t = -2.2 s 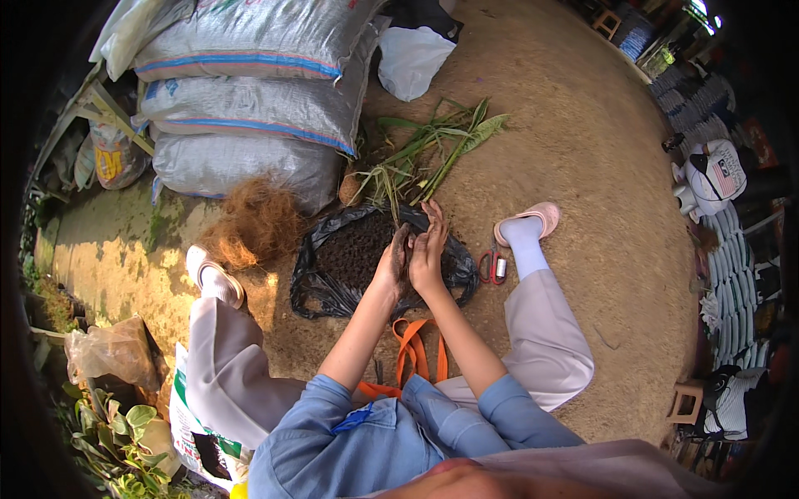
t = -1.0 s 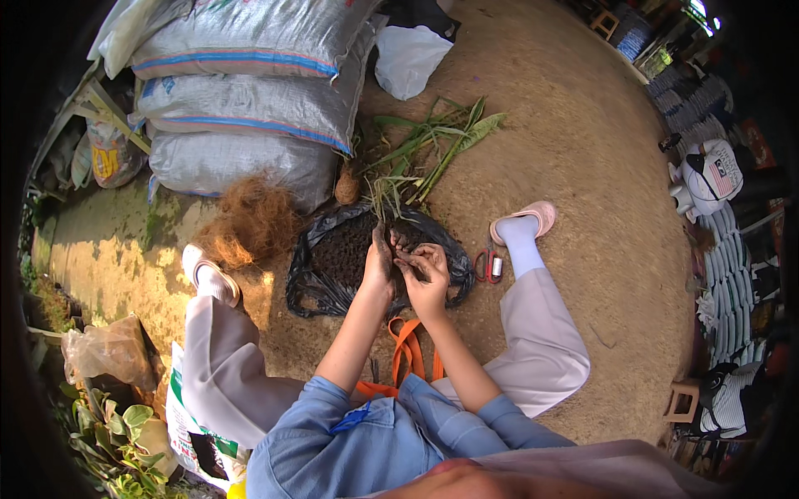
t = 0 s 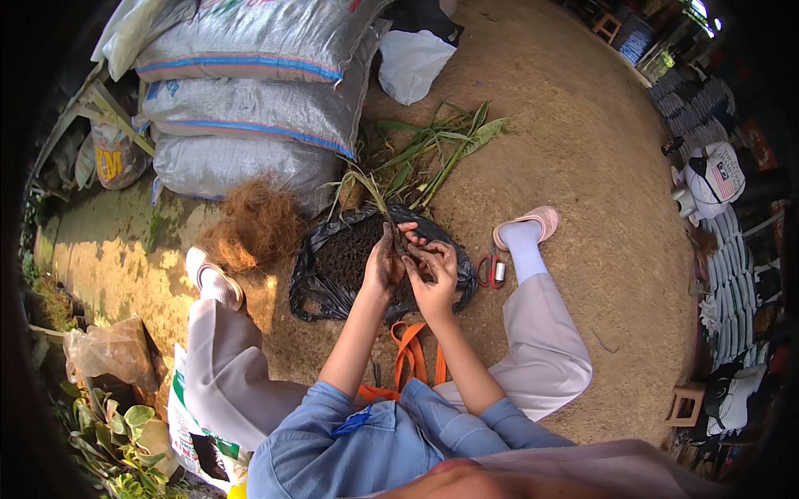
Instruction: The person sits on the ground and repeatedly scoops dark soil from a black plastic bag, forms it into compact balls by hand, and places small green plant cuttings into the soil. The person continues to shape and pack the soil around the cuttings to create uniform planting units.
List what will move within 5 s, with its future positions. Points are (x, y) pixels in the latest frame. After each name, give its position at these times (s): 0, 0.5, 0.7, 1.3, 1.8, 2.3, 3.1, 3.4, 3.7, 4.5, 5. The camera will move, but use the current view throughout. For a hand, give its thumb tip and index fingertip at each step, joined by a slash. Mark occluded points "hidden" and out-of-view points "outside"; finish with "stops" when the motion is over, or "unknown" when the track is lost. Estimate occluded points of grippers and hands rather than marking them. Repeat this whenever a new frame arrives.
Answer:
green plant cutting with soil ball: (397, 240) (340, 242) (343, 242) (346, 243) (347, 243) (356, 247) (355, 250) (356, 251) (357, 250) (359, 249) (377, 248)
clump of dark soil: hidden hidden hidden (398, 245) (410, 243) (409, 249) (407, 253) (408, 257) (414, 264) (408, 247) (424, 255)
left hand: (385, 224)/(410, 224) (330, 226)/(342, 244) (335, 228)/(348, 244) (335, 234)/(349, 230) (338, 229)/(355, 223) (347, 236)/(364, 229) (348, 237)/(363, 229) (345, 237)/(364, 231) (349, 237)/(364, 230) (348, 238)/(366, 231) (369, 238)/(386, 232)
right hand: (406, 262)/(413, 249) (421, 237)/(420, 234) (396, 255)/(396, 246) (394, 242)/(393, 240) (420, 232)/(410, 228) (419, 242)/(408, 233) (416, 246)/(406, 236) (419, 241)/(407, 244) (424, 241)/(411, 253) (422, 243)/(409, 232) (431, 248)/(423, 239)

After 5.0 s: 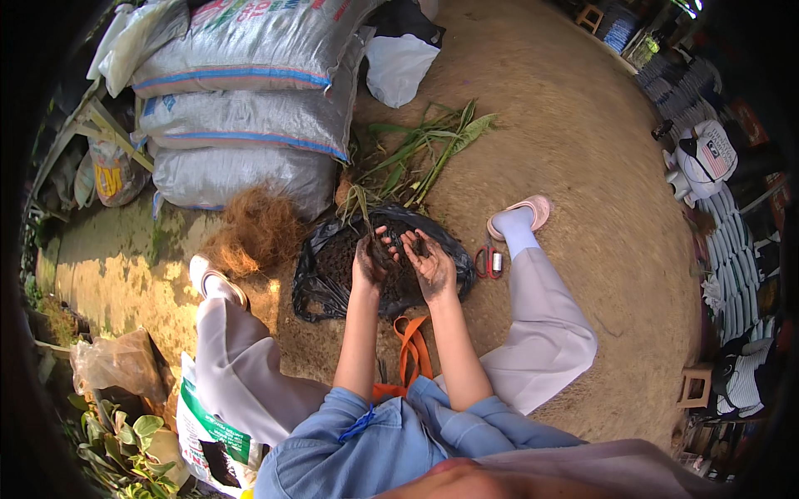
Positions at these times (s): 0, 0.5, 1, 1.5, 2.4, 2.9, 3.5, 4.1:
green plant cutting with soil ball: (375, 245) (407, 263) (415, 279) (420, 267) (414, 193) (401, 201) (391, 207) (379, 214)
clump of dark soil: (419, 247) (441, 271) (458, 285) (458, 257) (427, 179) hidden hidden hidden
left hand: (366, 235)/(383, 228) (395, 251)/(413, 243) (407, 263)/(427, 258) (410, 253)/(430, 240) (406, 197)/(409, 172) (404, 208)/(407, 190) (378, 199)/(396, 188) (365, 204)/(376, 195)
right hand: (426, 239)/(418, 232) (438, 263)/(433, 258) (454, 279)/(455, 265) (469, 250)/(458, 239) (440, 169)/(421, 167) (412, 228)/(403, 190) (404, 223)/(398, 181) (406, 211)/(404, 173)

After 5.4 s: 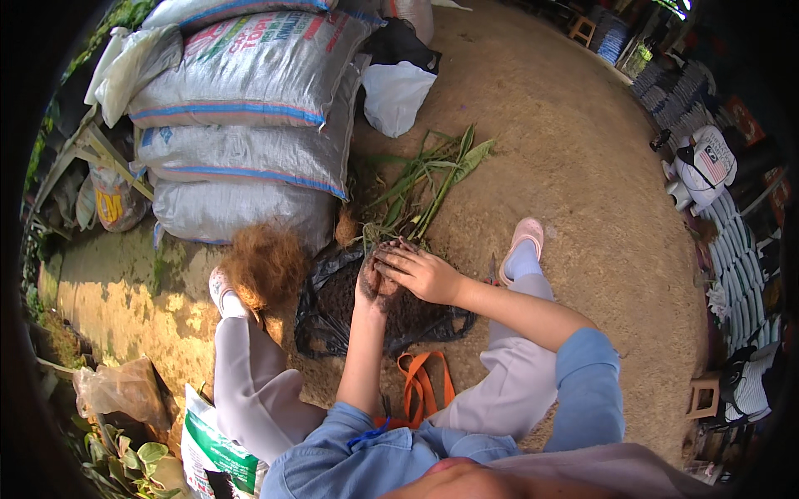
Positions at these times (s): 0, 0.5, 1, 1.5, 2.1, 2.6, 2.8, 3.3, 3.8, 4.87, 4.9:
green plant cutting with soil ball: (380, 253) (373, 256) (368, 253) (364, 263) (388, 263) (391, 266) (384, 261) (391, 271) (387, 268) (396, 268) (396, 269)
left hand: (373, 248)/(382, 244) (367, 245)/(373, 245) (360, 249)/(367, 243) (352, 249)/(357, 254) (376, 240)/(390, 244) (375, 241)/(388, 260) (374, 243)/(384, 262) (380, 245)/(388, 257) (384, 249)/(392, 258) (388, 250)/(401, 256) (388, 250)/(399, 256)
right hand: (403, 281)/(383, 264) (396, 283)/(377, 267) (394, 280)/(373, 264) (386, 295)/(373, 275) (434, 220)/(429, 218) (419, 236)/(415, 235) stops

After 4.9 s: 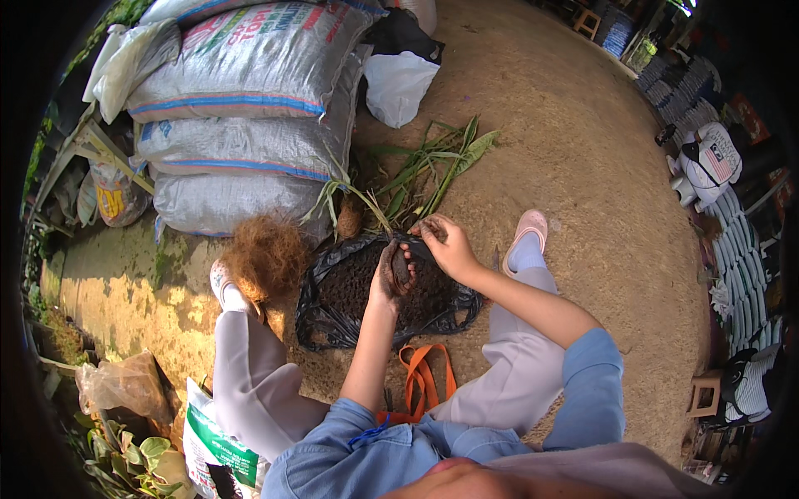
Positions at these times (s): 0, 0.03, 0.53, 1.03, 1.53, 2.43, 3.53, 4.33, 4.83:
green plant cutting with soil ball: (398, 259) (398, 261) (392, 254) (386, 254) (386, 254) (369, 247) (370, 254) (354, 247) (374, 245)
left hand: (390, 241)/(403, 247) (390, 241)/(401, 248) (378, 245)/(390, 246) (372, 243)/(383, 238) (373, 236)/(385, 245) (351, 238)/(366, 239) (348, 239)/(366, 246) (341, 238)/(350, 235) (362, 235)/(371, 233)
right hand: (422, 227)/(420, 228) (422, 228)/(419, 228) (403, 274)/(394, 245) (402, 278)/(387, 262) (399, 278)/(393, 263) (398, 268)/(383, 247) (403, 261)/(393, 252) (390, 295)/(393, 271) (392, 287)/(393, 278)

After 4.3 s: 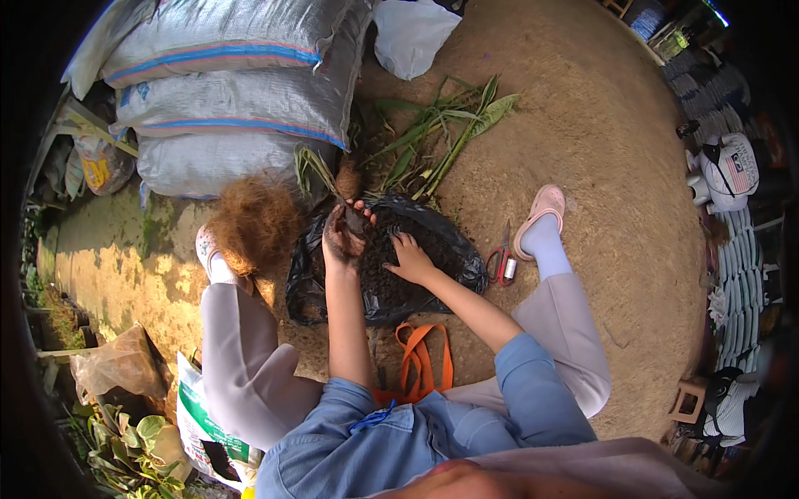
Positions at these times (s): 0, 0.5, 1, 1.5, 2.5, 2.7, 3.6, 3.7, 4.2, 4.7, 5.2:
green plant cutting with soil ball: (352, 217) (376, 215) (365, 224) (356, 238) (350, 243) (359, 242) (379, 237) (376, 236) (377, 229) (392, 224) (395, 230)
clump of dark soil: hidden (395, 250) (413, 241) (421, 251) (401, 244) (406, 242) hidden hidden hidden hidden hidden
left hand: (338, 206)/(348, 203) (363, 203)/(372, 201) (352, 211)/(363, 208) (341, 226)/(351, 223) (335, 234)/(345, 226) (341, 231)/(358, 224) (375, 231)/(402, 214) (368, 227)/(399, 211) (371, 222)/(401, 206) (386, 221)/(414, 205) (386, 231)/(401, 220)
right hand: (390, 265)/(394, 239) (392, 256)/(394, 247) (421, 233)/(415, 227) (428, 243)/(422, 235) (405, 236)/(400, 232) (426, 231)/(406, 225) (376, 248)/(372, 219) (375, 246)/(368, 223) (372, 258)/(368, 229) (380, 263)/(381, 228) (388, 271)/(388, 228)

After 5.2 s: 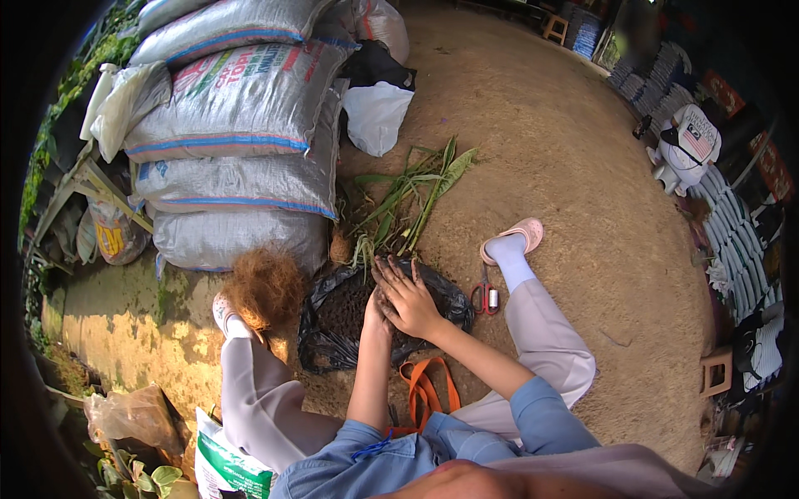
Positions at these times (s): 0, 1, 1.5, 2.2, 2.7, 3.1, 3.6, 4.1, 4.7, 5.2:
green plant cutting with soil ball: (381, 274) (351, 285) (341, 287) (345, 284) (344, 291) (366, 281) (396, 274) (400, 272) (391, 270) (393, 275)
left hand: (375, 278)/(387, 269) (339, 277)/(362, 263) (334, 283)/(360, 266) (342, 278)/(360, 262) (346, 281)/(356, 267) (362, 277)/(371, 266) (401, 262)/(414, 256) (397, 267)/(411, 256) (393, 266)/(405, 257) (385, 260)/(397, 256)
right hand: (379, 304)/(374, 270) (349, 304)/(343, 280) (344, 312)/(331, 293) (345, 310)/(331, 290) (352, 309)/(336, 286) (371, 298)/(360, 274) (403, 293)/(397, 265) (402, 292)/(397, 264) (393, 291)/(384, 266) (402, 267)/(404, 240)

